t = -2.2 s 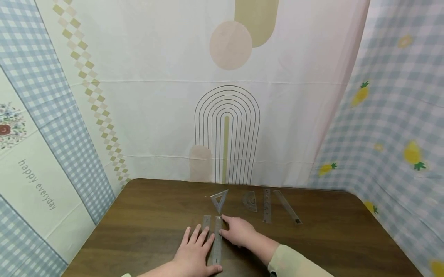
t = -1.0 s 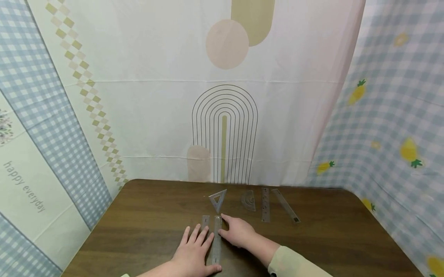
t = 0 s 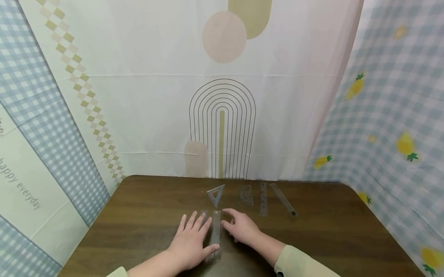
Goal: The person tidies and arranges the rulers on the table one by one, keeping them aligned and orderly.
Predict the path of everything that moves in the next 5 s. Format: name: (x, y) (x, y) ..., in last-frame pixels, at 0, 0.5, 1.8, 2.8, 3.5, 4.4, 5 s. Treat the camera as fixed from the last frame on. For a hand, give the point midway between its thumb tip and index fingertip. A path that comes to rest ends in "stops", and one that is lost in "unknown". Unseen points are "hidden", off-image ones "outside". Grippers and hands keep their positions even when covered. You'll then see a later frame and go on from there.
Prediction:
left hand: (217, 232) (219, 226) (227, 218) unknown
right hand: (223, 215) (228, 211) (241, 209) (252, 207) (259, 204) (262, 200) (265, 195)

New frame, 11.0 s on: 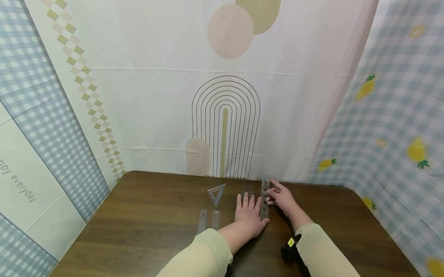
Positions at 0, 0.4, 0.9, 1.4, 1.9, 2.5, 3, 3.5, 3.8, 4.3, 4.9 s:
clear stencil ruler with cut-out holes: (265, 199) (265, 200) (265, 201) (264, 202) (260, 205) (255, 210) (251, 213) (246, 218) (242, 221) (238, 224) (233, 230)
right hand: (270, 184) (271, 185) (271, 185) (270, 187) (266, 189) (261, 193) (256, 196) (251, 200) (247, 202) (243, 205) (238, 211)

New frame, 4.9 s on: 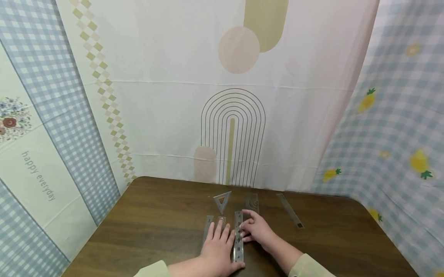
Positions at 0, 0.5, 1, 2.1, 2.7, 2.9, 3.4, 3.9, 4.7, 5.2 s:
right hand: (243, 217) (241, 220) (238, 221) (237, 224) (237, 224) (237, 224) (237, 224) (237, 224) (243, 217) (248, 213)

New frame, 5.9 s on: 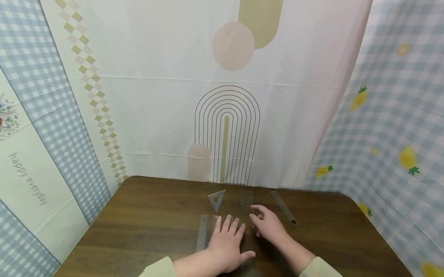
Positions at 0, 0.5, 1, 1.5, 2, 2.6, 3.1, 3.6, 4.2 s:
left hand: (252, 238) (263, 237) unknown
right hand: (251, 210) (261, 208) (268, 207) (273, 204) (278, 201) (280, 197) (279, 194) stops

